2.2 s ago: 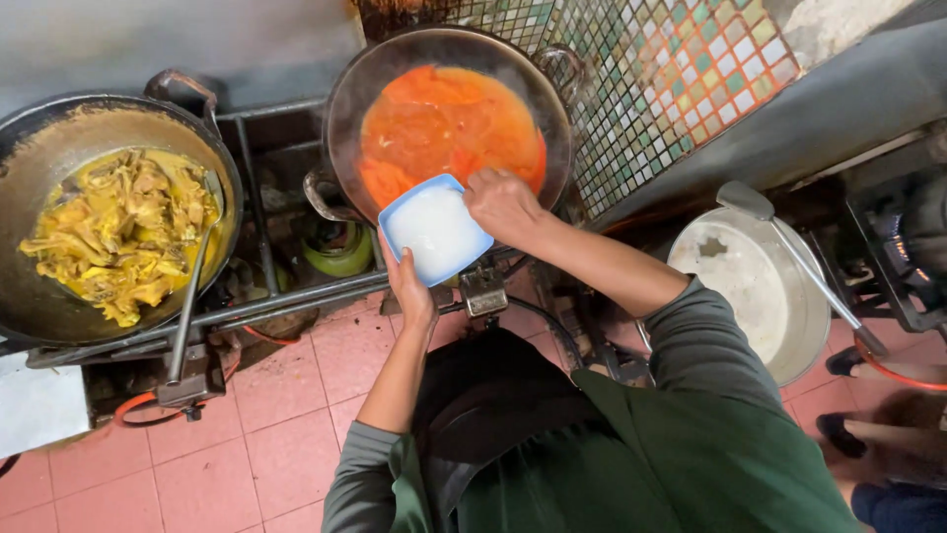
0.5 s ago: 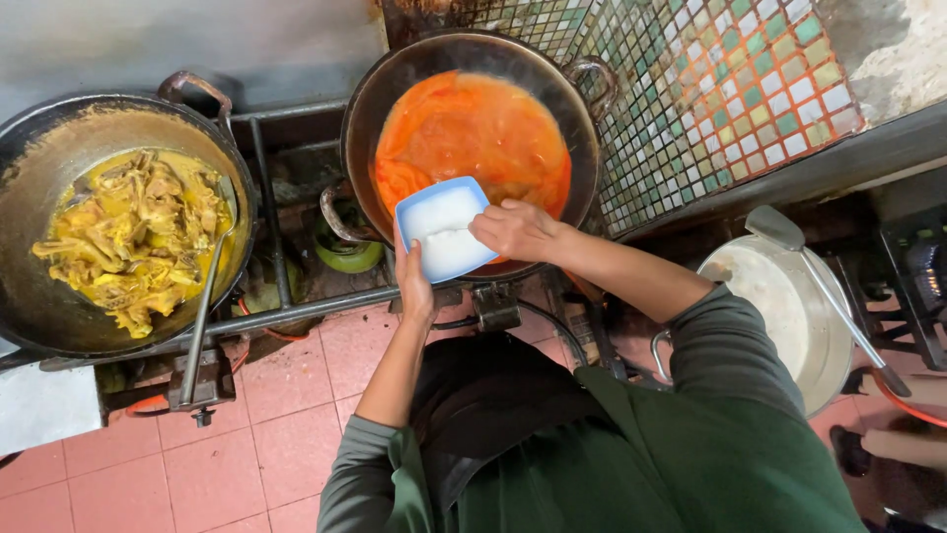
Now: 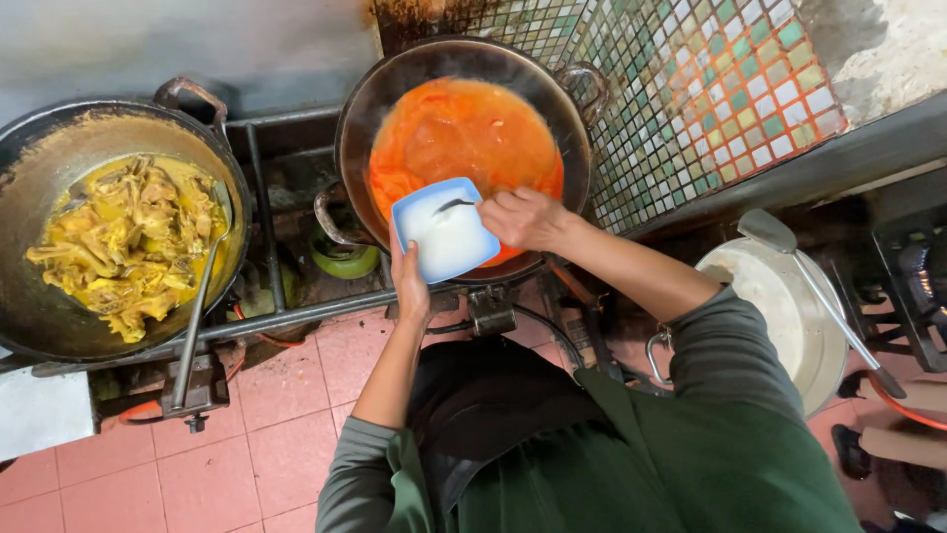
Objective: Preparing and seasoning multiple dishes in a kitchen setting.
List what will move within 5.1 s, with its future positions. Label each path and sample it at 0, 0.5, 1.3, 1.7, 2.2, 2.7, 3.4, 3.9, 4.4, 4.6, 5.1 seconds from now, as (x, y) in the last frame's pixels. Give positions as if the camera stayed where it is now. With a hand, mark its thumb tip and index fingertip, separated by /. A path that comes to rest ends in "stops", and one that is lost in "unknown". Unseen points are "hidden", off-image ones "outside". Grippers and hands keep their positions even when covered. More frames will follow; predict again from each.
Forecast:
square blue plastic bowl: (445, 231) (455, 227) (452, 225) (436, 224) (428, 223) (432, 220) (439, 221) (446, 224) (441, 224) (434, 222) (427, 220)
metal spoon: (463, 203) (471, 197) (487, 224) (469, 234) (451, 234) (448, 219) (434, 190) (471, 208) (474, 236) (469, 239) (436, 236)
right hand: (488, 206)/(485, 202) (496, 204)/(494, 202) (498, 223)/(496, 223) (482, 231)/(478, 233) (475, 234)/(464, 231) (481, 220)/(473, 214) (465, 202)/(468, 201) (496, 207)/(498, 206) (487, 232)/(479, 237) (481, 239)/(476, 237) (465, 236)/(464, 233)

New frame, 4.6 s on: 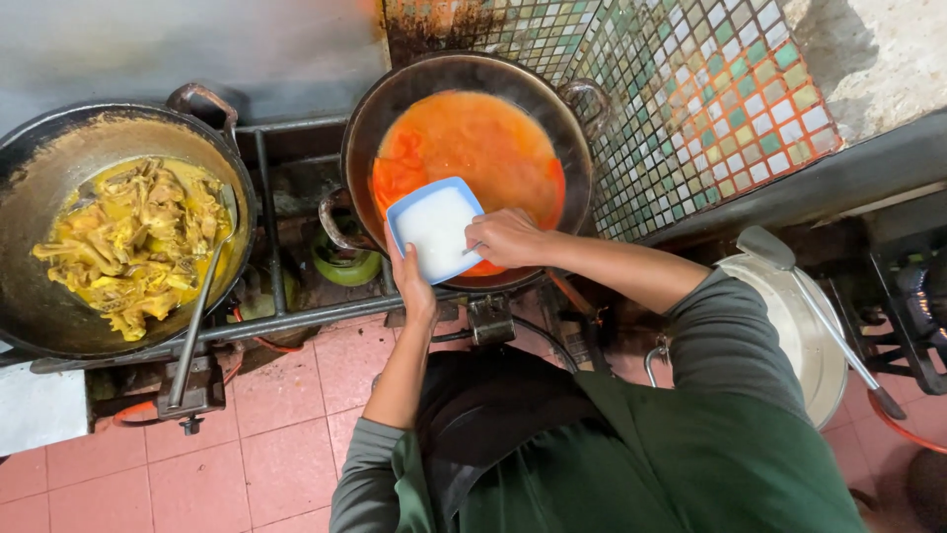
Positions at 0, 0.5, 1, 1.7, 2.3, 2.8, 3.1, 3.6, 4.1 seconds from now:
metal spoon: (471, 249) (437, 245) (443, 228) (468, 190) (452, 212) (453, 220) (445, 225) (464, 243) (466, 212)
right hand: (482, 249)/(477, 248) (467, 246)/(465, 243) (476, 231)/(472, 227) (489, 209)/(490, 205) (477, 210)/(468, 208) (470, 215)/(465, 218) (468, 224)/(468, 225) (493, 246)/(492, 243) (487, 218)/(482, 216)

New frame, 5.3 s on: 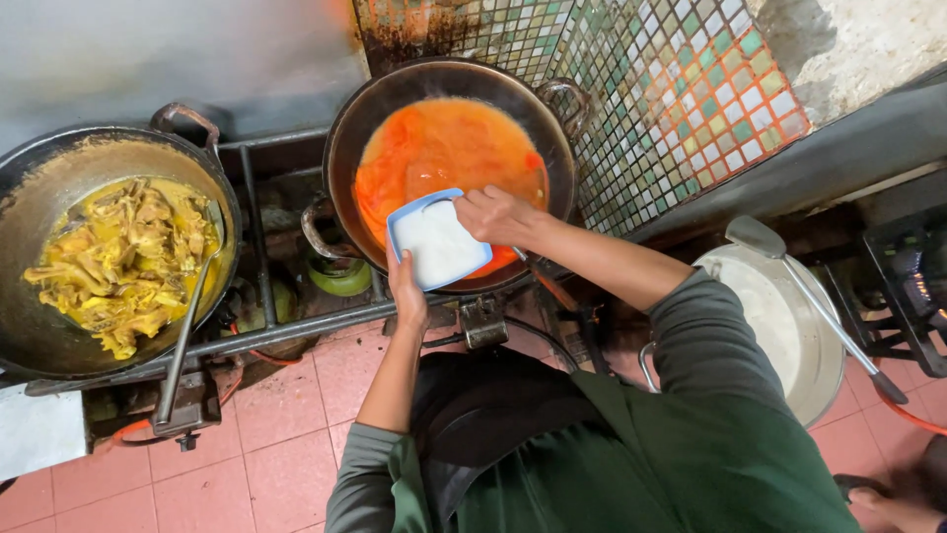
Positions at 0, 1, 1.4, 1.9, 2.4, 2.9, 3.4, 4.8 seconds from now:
square blue plastic bowl: (440, 240) (446, 244) (427, 252) (421, 277) (392, 295) (372, 290) (405, 264) (453, 242)
metal spoon: (444, 200) (483, 236) (492, 248) (480, 310) (450, 319) (432, 310) (429, 280) (471, 247)
left hand: (407, 251)/(392, 229) (412, 253)/(403, 231) (397, 263)/(383, 239) (388, 282)/(378, 257) (358, 305)/(350, 281) (337, 299)/(326, 273) (374, 275)/(362, 251) (420, 252)/(410, 232)
right hand: (473, 212)/(471, 207) (499, 234)/(510, 236) (494, 227)/(500, 203) (507, 326)/(511, 319) (490, 368)/(494, 365) (499, 341)/(505, 340) (435, 297)/(443, 281) (490, 242)/(485, 244)

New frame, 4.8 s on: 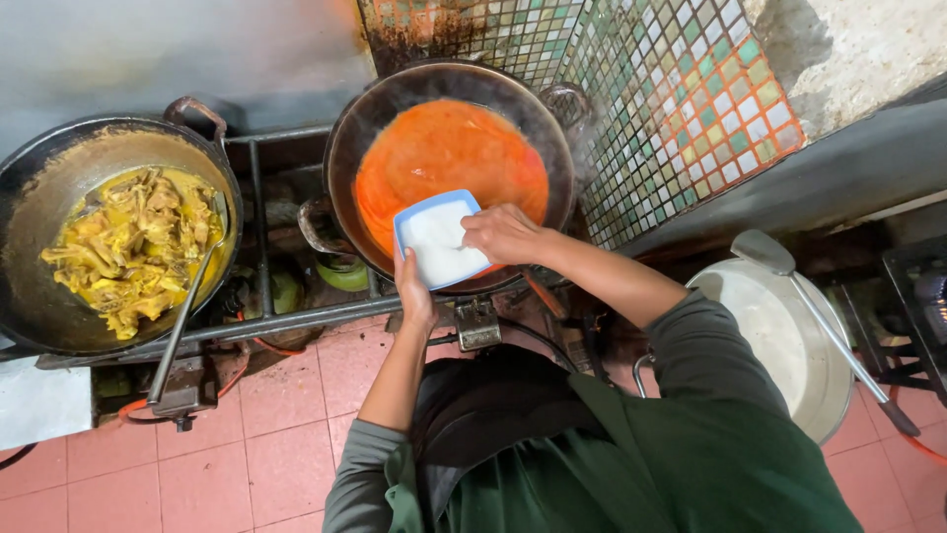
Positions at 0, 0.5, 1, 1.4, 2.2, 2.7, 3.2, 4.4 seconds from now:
square blue plastic bowl: (442, 240) (443, 242) (442, 242) (444, 242) (430, 238) (427, 238) (426, 236) (412, 233)
metal spoon: (459, 246) (448, 212) (452, 214) (476, 234) (444, 246) (449, 206) (447, 247) (415, 214)
left hand: (408, 248)/(401, 228) (409, 250)/(397, 228) (408, 252)/(395, 231) (406, 252)/(397, 232) (398, 252)/(386, 231) (393, 251)/(380, 231) (394, 249)/(382, 231) (381, 249)/(370, 232)
right hand: (477, 241)/(473, 244) (476, 219)/(477, 218) (477, 226)/(479, 222) (500, 226)/(499, 223) (459, 239)/(459, 240) (474, 222)/(475, 222) (471, 246)/(467, 245) (438, 224)/(438, 223)

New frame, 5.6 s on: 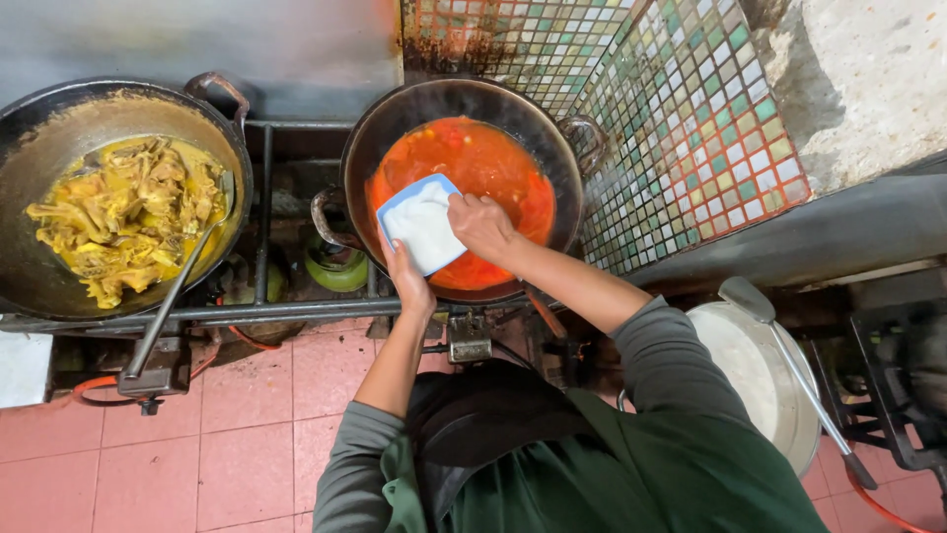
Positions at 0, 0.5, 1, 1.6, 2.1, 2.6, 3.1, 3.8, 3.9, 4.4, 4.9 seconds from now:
square blue plastic bowl: (423, 225) (431, 229) (431, 233) (435, 232) (428, 232) (431, 234) (438, 233) (427, 250) (428, 252) (419, 265) (422, 262)
metal spoon: (440, 203) (425, 230) (444, 217) (433, 231) (456, 228) (451, 245) (449, 206) (455, 231) (451, 228) (423, 252) (433, 236)
left hand: (396, 238)/(383, 220) (398, 240)/(389, 222) (400, 240)/(391, 222) (405, 241)/(395, 224) (402, 241)/(388, 226) (401, 243)/(390, 228) (405, 243)/(395, 227) (386, 260)/(377, 241) (383, 265)/(376, 244) (377, 276)/(370, 254) (380, 275)/(372, 252)
right hand: (463, 220)/(463, 218) (455, 246)/(458, 243) (474, 232)/(479, 229) (459, 244)/(463, 242) (478, 237)/(481, 233) (471, 241)/(472, 239) (469, 214)/(467, 212) (486, 236)/(477, 225) (484, 243)/(473, 226) (455, 264)/(442, 244) (467, 247)/(457, 232)

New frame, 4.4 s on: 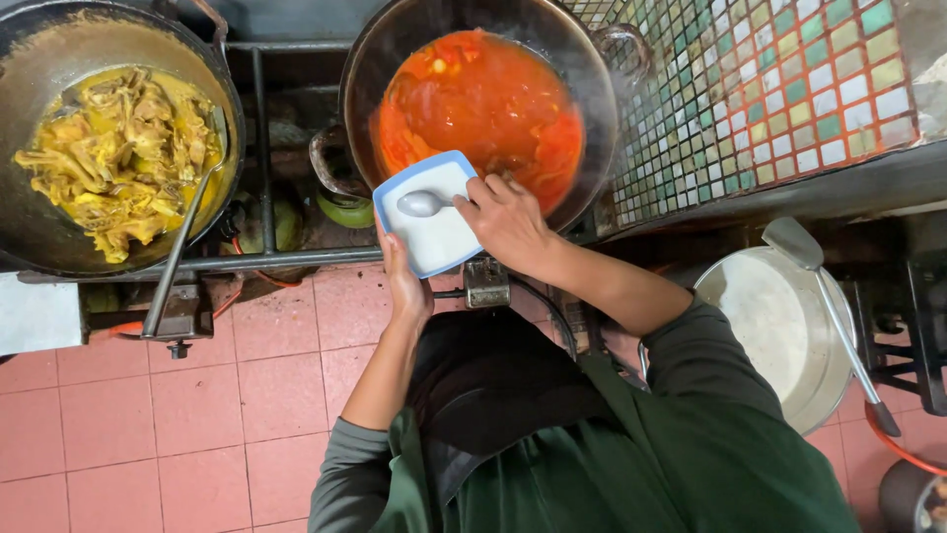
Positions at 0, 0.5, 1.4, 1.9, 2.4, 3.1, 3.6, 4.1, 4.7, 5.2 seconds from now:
square blue plastic bowl: (434, 215) (436, 211) (443, 210) (457, 219) (549, 333) outside outside outside outside outside
metal spoon: (436, 203) (447, 185) (464, 176) (499, 193) (594, 368) outside outside outside outside outside
left hand: (387, 230)/(378, 202) (390, 228)/(381, 200) (395, 227)/(387, 198) (409, 215)/(409, 182) (517, 305)/(534, 274) outside outside outside outside outside
right hand: (472, 216)/(457, 193) (486, 197)/(475, 179) (503, 193)/(494, 173) (525, 224)/(525, 208) (600, 416)/(604, 418) outside outside outside outside outside

